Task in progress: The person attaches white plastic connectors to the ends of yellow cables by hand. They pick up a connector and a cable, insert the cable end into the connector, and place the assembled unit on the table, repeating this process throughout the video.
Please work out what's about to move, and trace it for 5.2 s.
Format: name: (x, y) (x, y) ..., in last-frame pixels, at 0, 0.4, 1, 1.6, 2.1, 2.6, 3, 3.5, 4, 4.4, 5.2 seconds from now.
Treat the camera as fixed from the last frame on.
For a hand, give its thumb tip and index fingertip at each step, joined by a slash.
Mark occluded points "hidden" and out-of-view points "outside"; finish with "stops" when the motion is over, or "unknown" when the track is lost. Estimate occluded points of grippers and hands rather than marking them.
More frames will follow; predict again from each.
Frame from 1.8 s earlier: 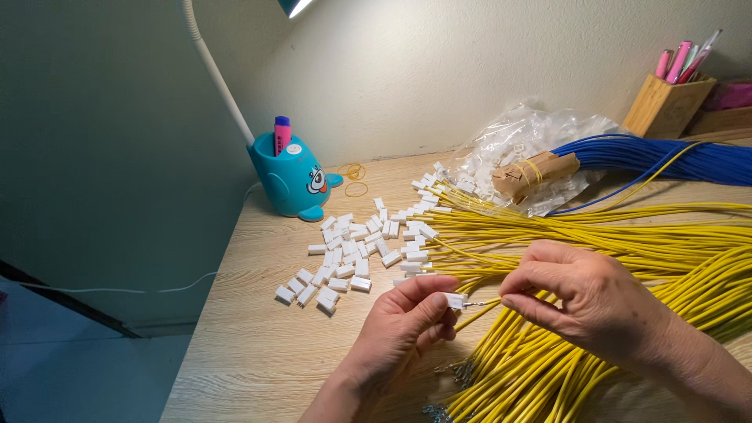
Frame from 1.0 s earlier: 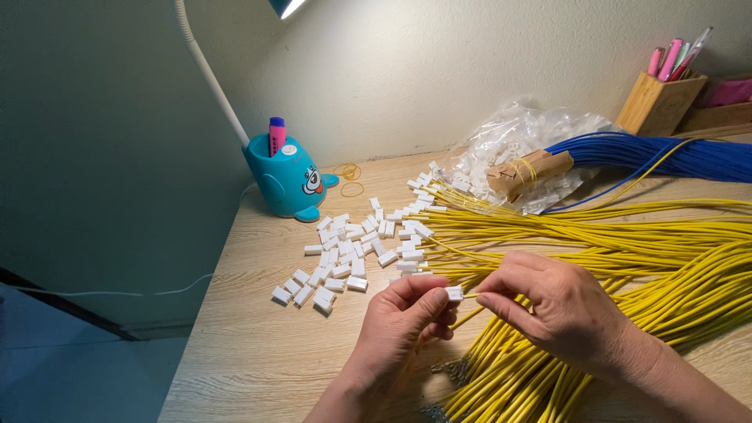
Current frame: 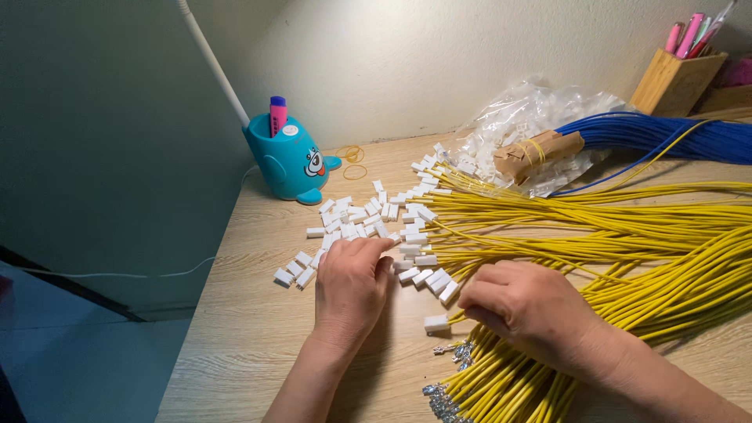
white plastic connector: (436, 323) (434, 321) (452, 296) (452, 296) (452, 296) (452, 296) (452, 296) hidden hidden hidden hidden
yellow cable: (461, 316) (455, 314) (465, 280) (465, 280) (465, 280) (465, 280) hidden hidden hidden hidden hidden
white plastic connector: hidden hidden hidden (356, 267) (375, 255) (398, 240) (439, 266) (444, 271) (446, 276) stops
yellow cable: hidden (457, 324) (462, 313) (473, 266) (484, 253) (503, 242) (489, 264) (489, 267) (489, 269) stops
left hand: (385, 262)/(391, 245) (386, 267)/(394, 263) (400, 273)/(392, 270) (348, 270)/(354, 264) (361, 270)/(372, 272) (398, 243)/(407, 218) (434, 270)/(433, 256) (436, 275)/(440, 262) (437, 276)/(442, 265) stops
right hand: (462, 307)/(465, 309) (458, 312)/(467, 308) (467, 311)/(472, 310) (480, 269)/(479, 272) (491, 259)/(491, 267) (514, 250)/(504, 245) (501, 265)/(500, 264) (500, 267)/(499, 266) (501, 268)/(499, 267) (499, 271)/(497, 269) (495, 274)/(494, 271)

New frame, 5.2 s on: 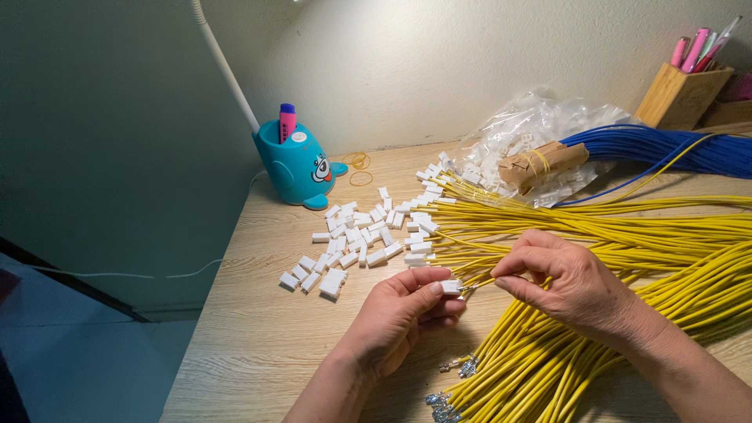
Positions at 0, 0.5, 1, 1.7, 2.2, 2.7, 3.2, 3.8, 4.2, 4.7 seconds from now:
yellow cable: (489, 281) (478, 287) (473, 295) hidden hidden hidden hidden hidden hidden hidden
white plastic connector: hidden hidden hidden (334, 277) (340, 277) (442, 282) (441, 282) (446, 290) stops
yellow cable: hidden hidden hidden (489, 351) (478, 296) (491, 259) (484, 275) (485, 283) stops
left hand: (443, 287)/(448, 275) (450, 284)/(450, 276) (454, 289)/(450, 281) (334, 289)/(341, 267) (339, 293)/(342, 282) (442, 284)/(447, 274) (442, 290)/(449, 266) (443, 295)/(450, 285) stops
right hand: (498, 283)/(497, 280) (486, 286)/(489, 286) (475, 299)/(479, 296) (490, 351)/(491, 350) (485, 297)/(484, 302) (498, 266)/(491, 268) (495, 278)/(494, 277) (496, 283)/(496, 282) (496, 286)/(495, 286) (493, 288)/(495, 293)

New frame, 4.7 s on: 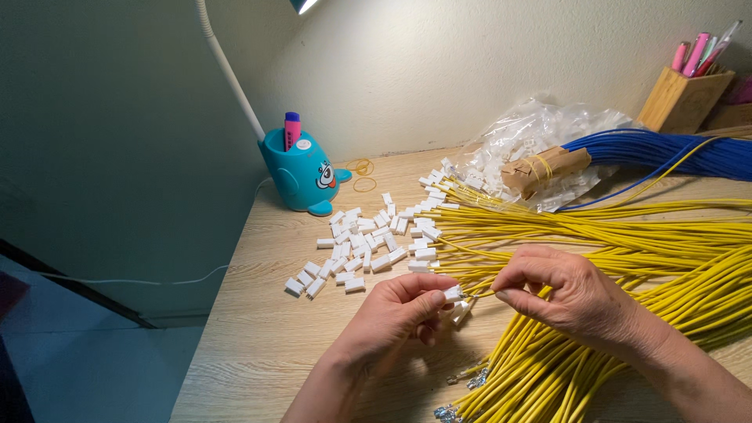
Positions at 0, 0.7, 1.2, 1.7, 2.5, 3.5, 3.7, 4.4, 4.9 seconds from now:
white plastic connector: (452, 294) (464, 290) (463, 293) (437, 285) hidden hidden hidden hidden hidden
yellow cable: (488, 293) (484, 289) (478, 293) (464, 284) hidden hidden hidden hidden hidden
white plastic connector: (355, 284) (355, 284) (355, 284) hidden hidden (443, 282) (436, 285) (454, 296) (455, 302)
yellow cable: hidden hidden hidden hidden (481, 308) (488, 282) (501, 266) (488, 292) (482, 301)
left hand: (445, 296)/(456, 285) (459, 291)/(462, 284) (459, 294)/(457, 287) (430, 292)/(435, 275) (361, 288)/(355, 287) (442, 282)/(431, 269) (443, 284)/(438, 267) (449, 298)/(453, 290) (449, 298)/(457, 293)
right hand: (497, 293)/(499, 298) (492, 291)/(492, 290) (487, 296)/(486, 297) (476, 314)/(476, 304) (489, 308)/(483, 314) (497, 286)/(497, 287) (509, 271)/(503, 267) (495, 290)/(501, 288) (488, 294)/(495, 299)

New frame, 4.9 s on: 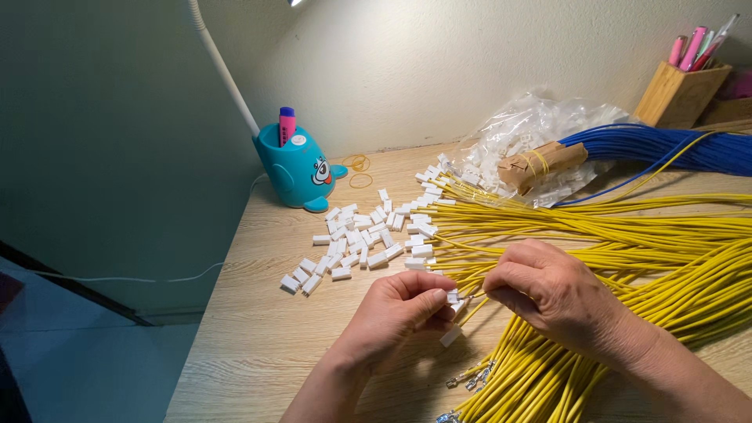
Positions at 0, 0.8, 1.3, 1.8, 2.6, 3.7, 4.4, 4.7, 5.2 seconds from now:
white plastic connector: (451, 296) (463, 298) (447, 342) stops
yellow cable: (478, 295) (473, 299) (475, 322) (474, 310) (474, 310) (474, 310) (474, 310) hidden hidden
white plastic connector: (341, 274) (341, 274) (338, 275) (336, 275) (437, 274) (445, 277) (442, 281) (453, 286) (454, 289)
yellow cable: hidden hidden hidden (485, 335) (483, 280) (484, 284) (485, 279) (484, 286) (485, 287)
left hand: (446, 292)/(453, 287) (460, 295)/(459, 290) (360, 268)/(361, 263) (348, 281)/(343, 278) (440, 277)/(447, 258) (444, 286)/(445, 265) (452, 294)/(439, 258) (454, 300)/(454, 278) (455, 303)/(459, 277)
right hand: (484, 288)/(491, 293) (476, 300)/(484, 302) (483, 345)/(493, 343) (487, 333)/(495, 335) (492, 283)/(489, 287) (493, 286)/(495, 287) (493, 284)/(495, 280) (492, 288)/(494, 288) (492, 289)/(496, 289)

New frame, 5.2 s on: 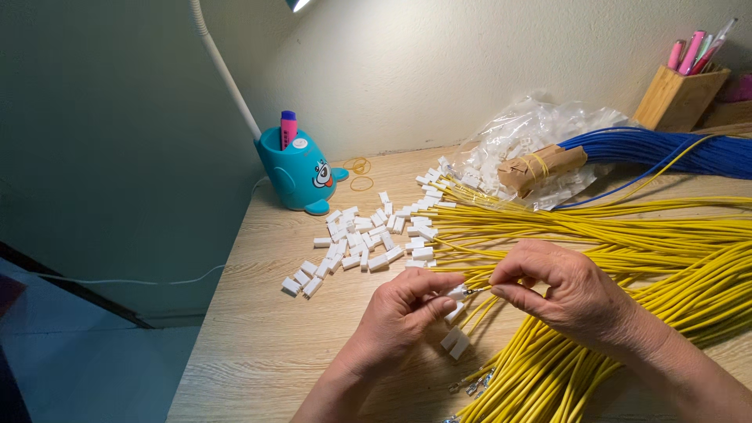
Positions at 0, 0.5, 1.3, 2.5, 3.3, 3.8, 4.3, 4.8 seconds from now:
white plastic connector: (456, 290) (462, 298) (445, 337) (445, 337) hidden hidden hidden hidden
yellow cable: (486, 288) (478, 296) (471, 325) (471, 325) hidden hidden hidden hidden
white plastic connector: hidden hidden (361, 260) (443, 285) (459, 301) (458, 304) (459, 304) (468, 302)
yellow cable: hidden hidden (486, 372) (485, 363) (483, 330) (498, 295) (492, 296) (483, 301)
left hand: (456, 304)/(460, 278) (464, 299)/(465, 287) (371, 263)/(371, 250) (445, 289)/(450, 288) (453, 304)/(470, 284) (458, 310)/(463, 300) (453, 306)/(467, 298) (464, 304)/(472, 298)
right hand: (493, 290)/(497, 290) (485, 295)/(491, 297) (484, 374)/(487, 369) (493, 355)/(498, 356) (503, 322)/(491, 321) (499, 300)/(490, 301) (494, 297)/(493, 295) (485, 304)/(483, 306)

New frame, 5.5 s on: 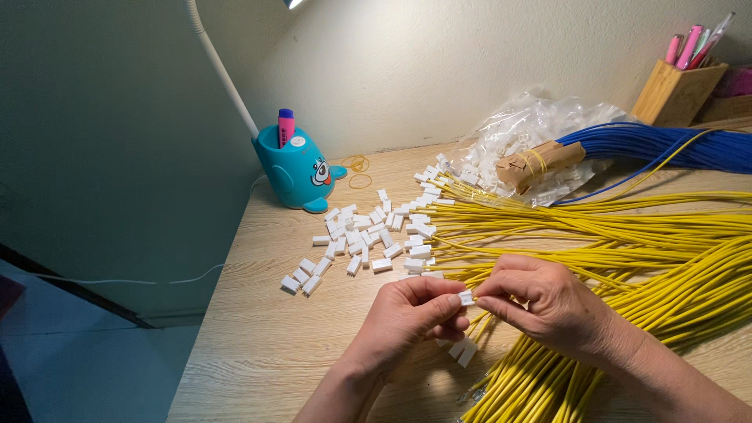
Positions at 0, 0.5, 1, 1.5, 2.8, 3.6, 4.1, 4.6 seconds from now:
white plastic connector: (465, 298) (439, 301) hidden hidden hidden hidden hidden hidden
yellow cable: (477, 297) (461, 296) hidden hidden hidden hidden hidden hidden
white plastic connector: (354, 266) (366, 261) (379, 256) (392, 251) (451, 297) (454, 287) (457, 292) (455, 293)
yellow cable: hidden hidden (494, 367) (496, 370) (490, 294) (475, 289) (479, 296) (473, 294)
left hand: (461, 297)/(466, 293) (382, 263)/(387, 255) (357, 264)/(353, 267) (388, 261)/(388, 247) (453, 309)/(458, 288) (461, 293)/(461, 277) (465, 300)/(467, 283) (464, 300)/(462, 285)
right hand: (479, 302)/(476, 302) (467, 324)/(473, 324) (481, 356)/(487, 356) (486, 361)/(509, 362) (500, 292)/(503, 295) (483, 290)/(489, 292) (487, 295)/(495, 300) (482, 296)/(490, 298)

